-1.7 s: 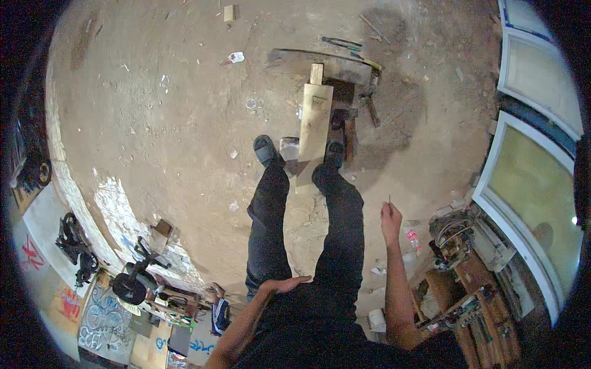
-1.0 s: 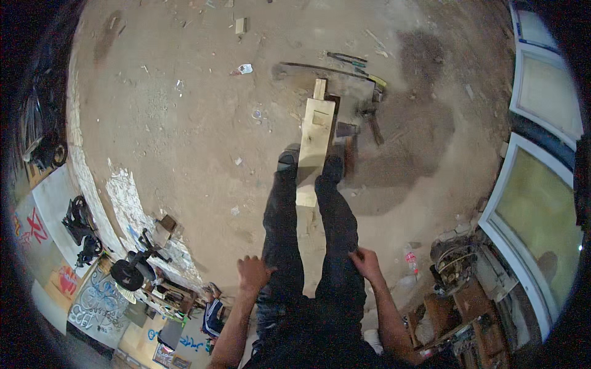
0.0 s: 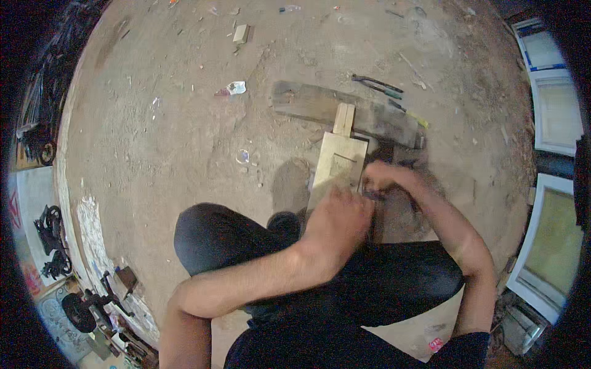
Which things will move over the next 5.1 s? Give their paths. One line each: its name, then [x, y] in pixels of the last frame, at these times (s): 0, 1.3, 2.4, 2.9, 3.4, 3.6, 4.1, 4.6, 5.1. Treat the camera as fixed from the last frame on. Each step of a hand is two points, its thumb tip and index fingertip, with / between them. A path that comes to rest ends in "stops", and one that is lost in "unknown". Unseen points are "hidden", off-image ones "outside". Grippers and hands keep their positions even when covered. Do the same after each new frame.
long bent nail: [364, 180] [355, 203] [340, 200] [336, 197] [339, 191] [341, 194] [353, 197] [336, 153] [355, 158]
left hand: [351, 223]/[357, 205] [364, 269]/[375, 250] [313, 274]/[333, 248] [316, 178]/[319, 166] [328, 209]/[326, 207] [329, 204]/[326, 206] [336, 198]/[345, 196] [330, 158]/[339, 156] [355, 161]/[358, 149]
right hand: [370, 189]/[366, 185] [367, 210]/[361, 204] [356, 199]/[354, 199] [353, 197]/[348, 195] [342, 194]/[341, 196] [347, 197]/[344, 200] [362, 201]/[357, 203] [390, 218]/[395, 215] [374, 221]/[384, 216]

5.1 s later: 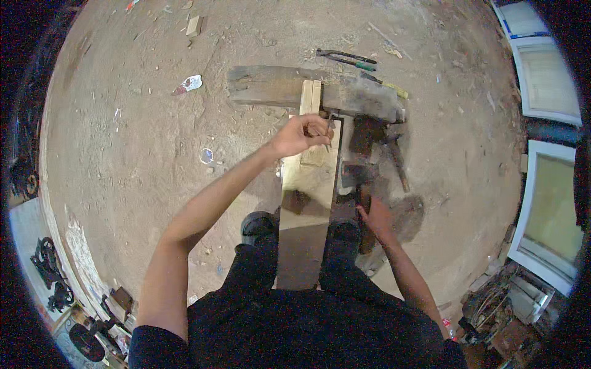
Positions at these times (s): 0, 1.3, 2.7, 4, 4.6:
axe with wooden handle: [364, 196] [362, 199] [408, 211] [377, 220] [374, 203]
long bent nail: [327, 140] [328, 125] hidden [329, 136] [331, 131]
left hand: [327, 143]/[329, 129] [322, 129]/[315, 125] [313, 135]/[321, 132] [310, 136]/[315, 133] [313, 134]/[317, 128]
right hand: [360, 207]/[371, 200] [357, 205]/[368, 197] [393, 209]/[402, 197] [368, 228]/[373, 223] [358, 215]/[361, 210]

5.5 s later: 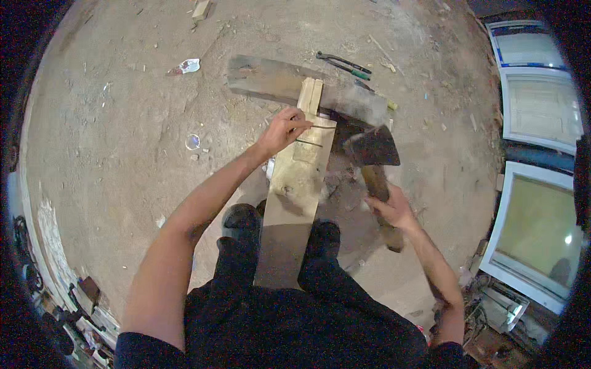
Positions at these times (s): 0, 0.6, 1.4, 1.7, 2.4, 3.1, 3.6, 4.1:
axe with wooden handle: [377, 180] [353, 160] [348, 159] [354, 156] [350, 162] [353, 152] [348, 156] [346, 157]
right hand: [367, 196]/[369, 192] [343, 169]/[346, 173] [339, 165]/[346, 165] [342, 160]/[348, 160] [342, 168]/[349, 169] [341, 158]/[348, 157] [340, 161]/[348, 162] [340, 162]/[348, 164]

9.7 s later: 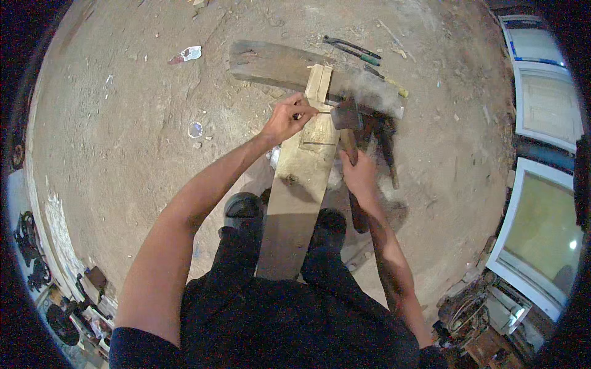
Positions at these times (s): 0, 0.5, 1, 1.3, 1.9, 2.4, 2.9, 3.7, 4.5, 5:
axe with wooden handle: [350, 148] [361, 139] [354, 146] [352, 140] [362, 146] [355, 145] [354, 139] [353, 140] [352, 144] [367, 141]

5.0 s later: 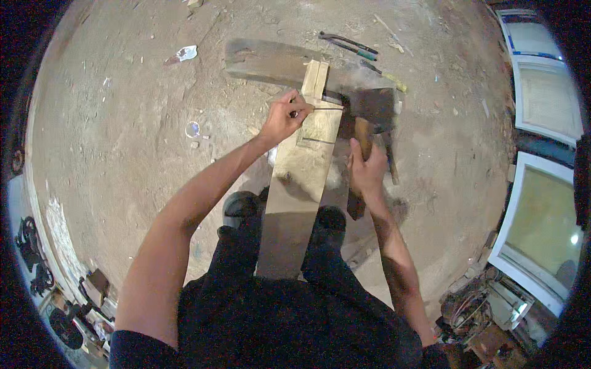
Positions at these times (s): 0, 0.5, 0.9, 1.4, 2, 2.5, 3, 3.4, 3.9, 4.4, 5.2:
axe with wooden handle: [365, 137] [367, 140] [367, 137] [367, 152] [368, 147] [369, 137] [347, 144] [348, 142] [354, 135] [362, 134] [355, 138]
right hand: [351, 142]/[356, 145] [350, 144]/[362, 137] [351, 141]/[360, 137] [352, 154]/[361, 148] [354, 152]/[360, 152] [353, 139]/[360, 143] [343, 149]/[354, 146] [340, 147]/[356, 145] [345, 141]/[357, 140] [350, 141]/[357, 141] [345, 143]/[355, 144]

